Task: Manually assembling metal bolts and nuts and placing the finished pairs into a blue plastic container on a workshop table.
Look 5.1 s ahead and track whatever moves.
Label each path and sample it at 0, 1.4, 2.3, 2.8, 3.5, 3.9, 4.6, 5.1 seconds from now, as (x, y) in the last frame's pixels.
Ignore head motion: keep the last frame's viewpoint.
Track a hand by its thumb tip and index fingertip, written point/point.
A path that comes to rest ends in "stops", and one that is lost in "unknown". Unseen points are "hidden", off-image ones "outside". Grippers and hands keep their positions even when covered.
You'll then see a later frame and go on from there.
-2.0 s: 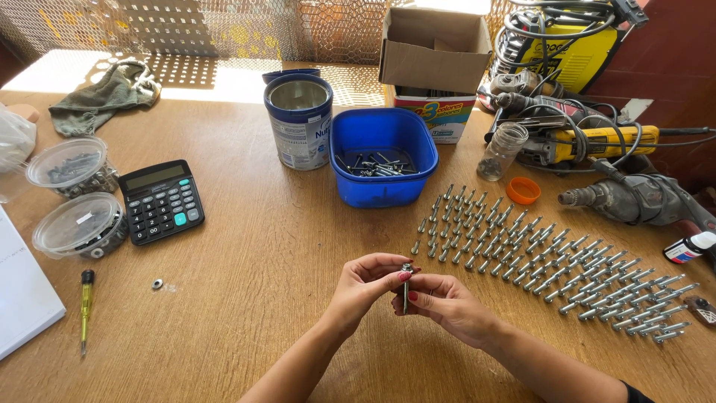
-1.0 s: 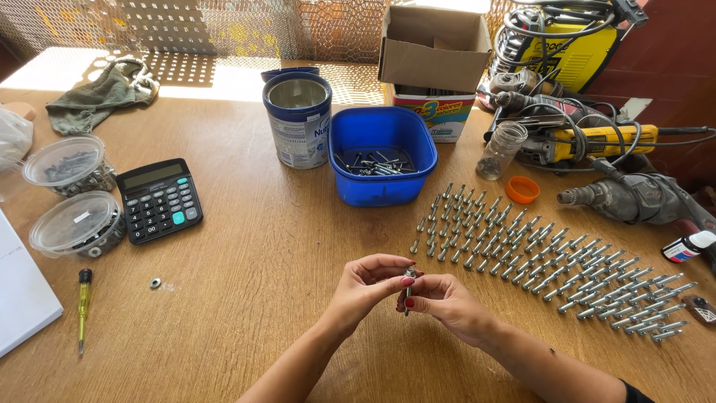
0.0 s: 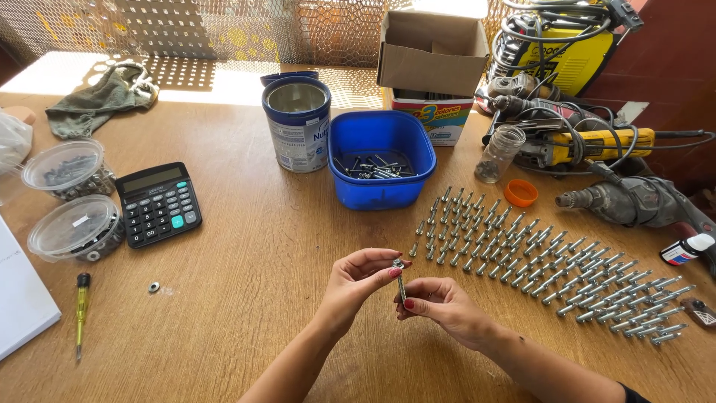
silver bolt with nut: (401, 282) (400, 273) (405, 165) hidden hidden hidden hidden hidden
silver bolt with nut: hidden hidden hidden hidden (348, 178) (294, 215) (246, 210) (250, 213)
left hand: (397, 273)/(398, 255) (393, 265)/(392, 249) (329, 247)/(329, 233) (333, 258)/(330, 248) (320, 238)/(322, 233) (299, 224)/(296, 212) (253, 213)/(252, 208) (267, 220)/(258, 206)
right hand: (405, 304)/(395, 299) (411, 298)/(394, 289) (428, 163)/(413, 155) (372, 149)/(369, 147) (353, 155)/(349, 172) (299, 214)/(297, 209) (372, 158)/(367, 156) (357, 168)/(366, 163)

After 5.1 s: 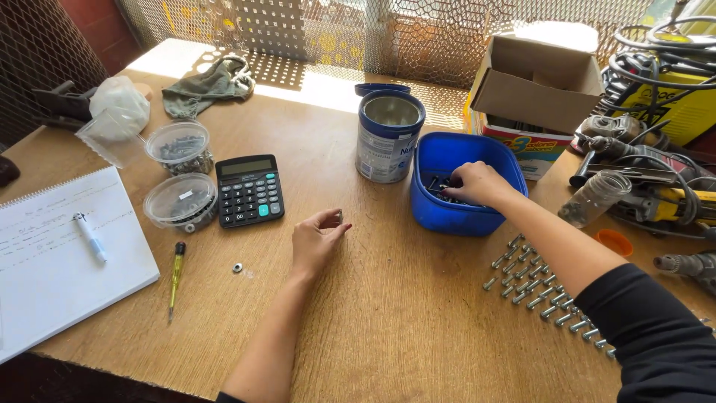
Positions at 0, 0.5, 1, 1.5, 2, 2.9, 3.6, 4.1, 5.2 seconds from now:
silver bolt with nut: hidden hidden (456, 175) (421, 243) (395, 232) (374, 225) (363, 226) (363, 226) hidden
left hand: (351, 226)/(343, 211) (336, 209)/(327, 194) (361, 218)/(355, 205) (399, 254)/(398, 242) (386, 240)/(386, 226) (360, 227)/(354, 231) (359, 222)/(352, 235) (374, 230)/(354, 222) (368, 216)/(367, 208)
right hand: (442, 190)/(451, 186) (462, 197)/(454, 188) (462, 179)/(454, 166) (398, 248)/(400, 227) (399, 233)/(402, 229) (478, 183)/(478, 179) (479, 186)/(479, 181) (485, 182)/(483, 178) (493, 183)/(493, 177)

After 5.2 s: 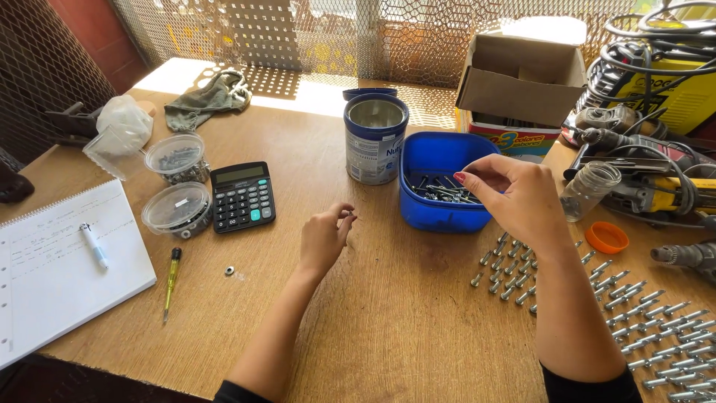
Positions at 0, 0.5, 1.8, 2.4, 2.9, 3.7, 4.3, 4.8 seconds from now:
silver bolt with nut: hidden hidden hidden hidden (438, 161) (391, 183) (355, 216) (353, 220)
left hand: (354, 218)/(352, 210) (351, 208)/(352, 206) (344, 213)/(346, 215) (354, 202)/(347, 198) (377, 185)/(378, 181) (382, 176)/(386, 167) (357, 201)/(359, 201) (354, 206)/(356, 208)
right hand: (461, 178)/(463, 172) (465, 175)/(470, 172) (446, 178)/(443, 174) (446, 201)/(438, 194) (451, 174)/(454, 166) (429, 182)/(428, 165) (445, 183)/(444, 176) (446, 201)/(443, 194)

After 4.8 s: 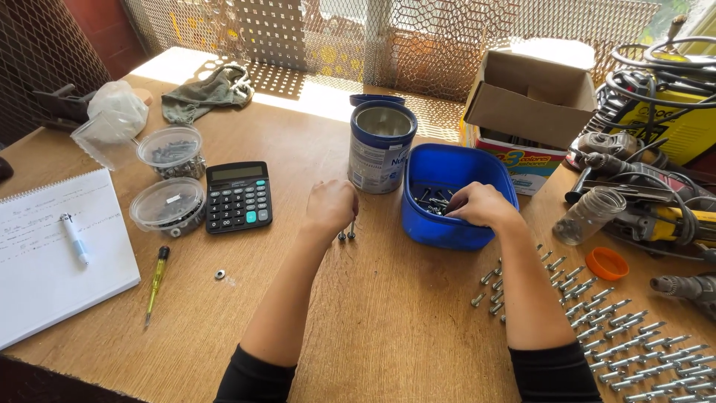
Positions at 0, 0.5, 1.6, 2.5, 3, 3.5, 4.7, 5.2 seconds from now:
silver bolt with nut: hidden hidden (461, 195) (393, 224) (363, 226) (362, 230) (366, 234) (366, 234)
left hand: (353, 213)/(356, 216) (367, 202)/(365, 197) (409, 199)/(411, 191) (400, 207)/(403, 200) (367, 212)/(369, 213) (365, 215)/(368, 216) (396, 204)/(389, 202) (409, 205)/(408, 197)
right hand: (450, 215)/(446, 208) (454, 216)/(449, 207) (459, 182)/(459, 152) (454, 165)/(461, 152) (463, 200)/(460, 186) (459, 213)/(456, 205) (452, 209)/(453, 204) (473, 173)/(470, 170)

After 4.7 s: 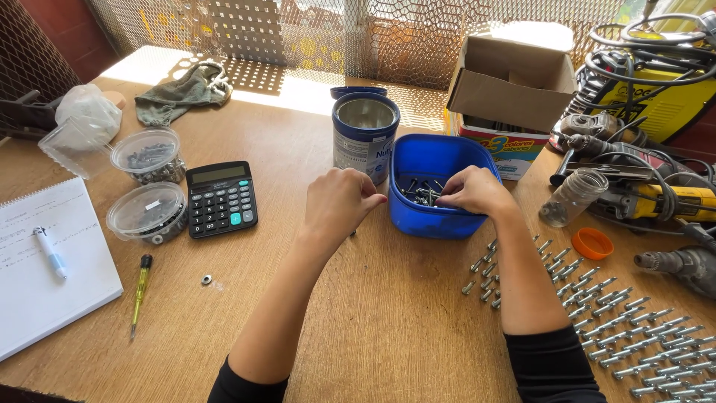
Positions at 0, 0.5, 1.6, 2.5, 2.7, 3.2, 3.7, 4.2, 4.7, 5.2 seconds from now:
silver bolt with nut: hidden (446, 178) (371, 222) (362, 223) (362, 226) (362, 226) (362, 226) (362, 226) hidden hidden
silver bolt with nut: hidden hidden hidden hidden hidden hidden hidden hidden (452, 188) (407, 192)
left hand: (380, 198)/(374, 197) (394, 199)/(392, 191) (374, 207)/(377, 204) (367, 212)/(367, 209) (370, 207)/(369, 199) (386, 198)/(381, 192) (389, 197)/(385, 190) (389, 196)/(385, 190) (396, 202)/(393, 192) (412, 200)/(410, 185)
right hand: (439, 200)/(439, 194) (456, 163)/(453, 160) (453, 186)/(447, 173) (445, 197)/(443, 195) (436, 196)/(439, 198) (420, 197)/(434, 216) (422, 200)/(430, 212) (435, 208)/(446, 211) (456, 176)/(455, 169) (407, 191)/(404, 188)

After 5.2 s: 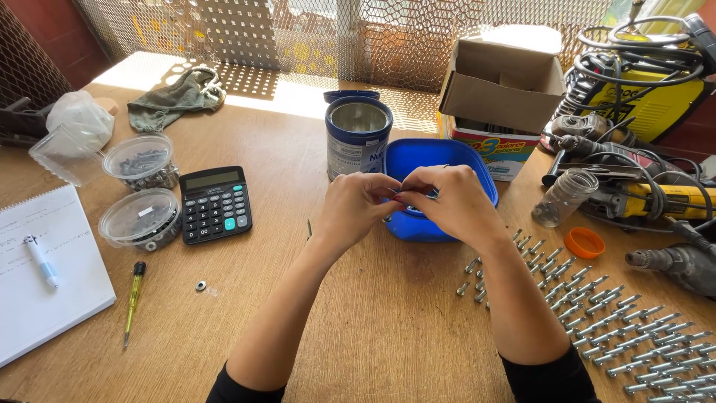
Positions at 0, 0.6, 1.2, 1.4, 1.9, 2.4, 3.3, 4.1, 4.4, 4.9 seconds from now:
silver bolt with nut: (397, 197) (378, 221) (372, 226) stops
silver bolt with nut: hidden hidden hidden hidden hidden hidden (398, 186) (331, 235) (312, 247) (314, 251)
left hand: (405, 204)/(402, 189) (380, 212)/(382, 209) (373, 214)/(373, 216) (373, 216)/(372, 215) (380, 203)/(376, 196) (389, 204)/(386, 193) (402, 196)/(400, 179) (326, 211)/(332, 222) (315, 210)/(317, 216) (316, 213)/(319, 217)
right hand: (399, 195)/(396, 192) (413, 225)/(406, 208) (410, 214)/(404, 198) (411, 205)/(417, 191) (400, 192)/(423, 206) (406, 191)/(426, 212) (402, 187)/(398, 180) (432, 181)/(425, 174) (443, 186)/(435, 181) (446, 195)/(443, 193)

